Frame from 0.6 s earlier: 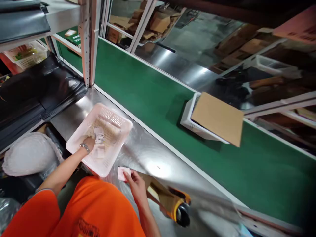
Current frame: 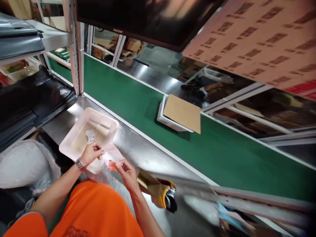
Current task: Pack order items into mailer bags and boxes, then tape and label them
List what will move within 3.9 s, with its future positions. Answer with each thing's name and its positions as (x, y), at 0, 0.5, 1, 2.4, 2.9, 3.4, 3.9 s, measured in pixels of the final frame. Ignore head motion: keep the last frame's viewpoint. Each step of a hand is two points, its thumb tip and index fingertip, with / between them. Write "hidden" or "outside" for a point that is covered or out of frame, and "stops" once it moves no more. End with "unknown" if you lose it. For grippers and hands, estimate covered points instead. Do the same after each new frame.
small pink and orange packet: (115, 165) (134, 183) (154, 194) hidden hidden hidden hidden
white paper slip: (112, 155) (126, 178) (146, 186) (164, 189) (161, 187) (164, 196) (163, 201)
left hand: (106, 153)/(100, 150) (124, 173)/(116, 171) (144, 183)/(134, 190) (160, 190)/(154, 197) (161, 197)/(157, 196) (167, 195)/(154, 198) (161, 194)/(153, 194)
right hand: (117, 163)/(119, 168) (134, 180)/(135, 185) (158, 194)/(151, 191) (159, 197)/(156, 203) (154, 193)/(156, 192) (163, 199)/(159, 191) (174, 203)/(166, 196)

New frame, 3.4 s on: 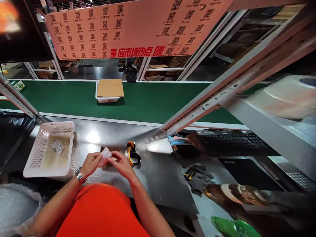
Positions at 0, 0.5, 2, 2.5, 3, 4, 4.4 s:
white paper slip: (105, 155) (105, 159) (141, 221) outside (135, 219) (107, 159) (108, 160)
left hand: (104, 153)/(104, 161) (103, 155)/(104, 160) (143, 209)/(135, 200) outside/(167, 221) (131, 203)/(127, 198) (102, 154)/(101, 152) (98, 155)/(99, 157)

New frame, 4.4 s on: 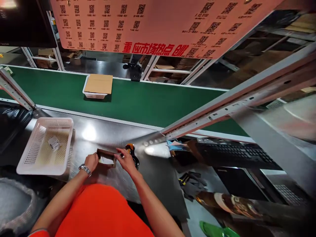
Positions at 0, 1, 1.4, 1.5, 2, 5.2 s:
small brown cardboard box: (106, 159) (100, 162) (100, 164) (100, 163) (102, 163) (109, 158)
yellow and black tape dispenser: (132, 156) (132, 156) (132, 156) (129, 157) (115, 155) (138, 163)
left hand: (95, 155)/(97, 156) (100, 164)/(92, 153) (97, 158)/(95, 157) (97, 158)/(96, 157) (100, 158)/(99, 156) (100, 151)/(102, 160)
right hand: (114, 155)/(113, 150) (105, 155)/(103, 156) (115, 158)/(119, 153) (121, 158)/(128, 153) (120, 151)/(116, 148) (111, 159)/(115, 151)

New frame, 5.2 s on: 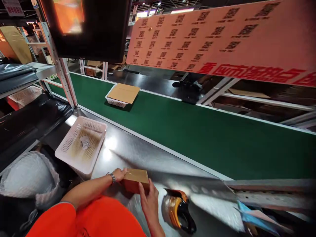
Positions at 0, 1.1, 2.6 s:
small brown cardboard box: (136, 180) (130, 173) (140, 174)
printed white shipping label: (85, 142) (91, 142) (131, 169)
left hand: (127, 168)/(127, 178) (88, 145)/(89, 142) (136, 176)/(132, 173)
right hand: (140, 183)/(146, 176) (125, 168)/(128, 161) (136, 182)/(131, 182)

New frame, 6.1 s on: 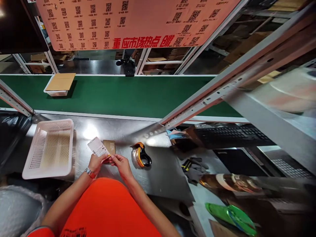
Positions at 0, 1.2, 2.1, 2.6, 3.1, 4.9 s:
small brown cardboard box: (109, 149) (109, 149) (109, 149) (109, 149) (109, 149) (100, 139)
printed white shipping label: (98, 148) (216, 203) (212, 188) (179, 169) (123, 148) (94, 131)
left hand: (109, 154)/(107, 154) (127, 161)/(120, 162) (144, 169)/(136, 170) (124, 176)/(126, 176) (116, 160)/(116, 163) unknown

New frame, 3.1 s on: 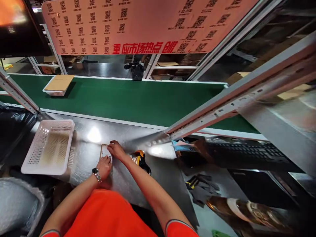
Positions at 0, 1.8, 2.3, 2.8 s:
small brown cardboard box: (106, 157) (94, 142) (89, 85) (89, 85)
printed white shipping label: (106, 155) (86, 134) (90, 84) (90, 84)
right hand: (108, 148)/(108, 149) (110, 156)/(107, 164) (113, 122)/(114, 121) (96, 148)/(98, 151)

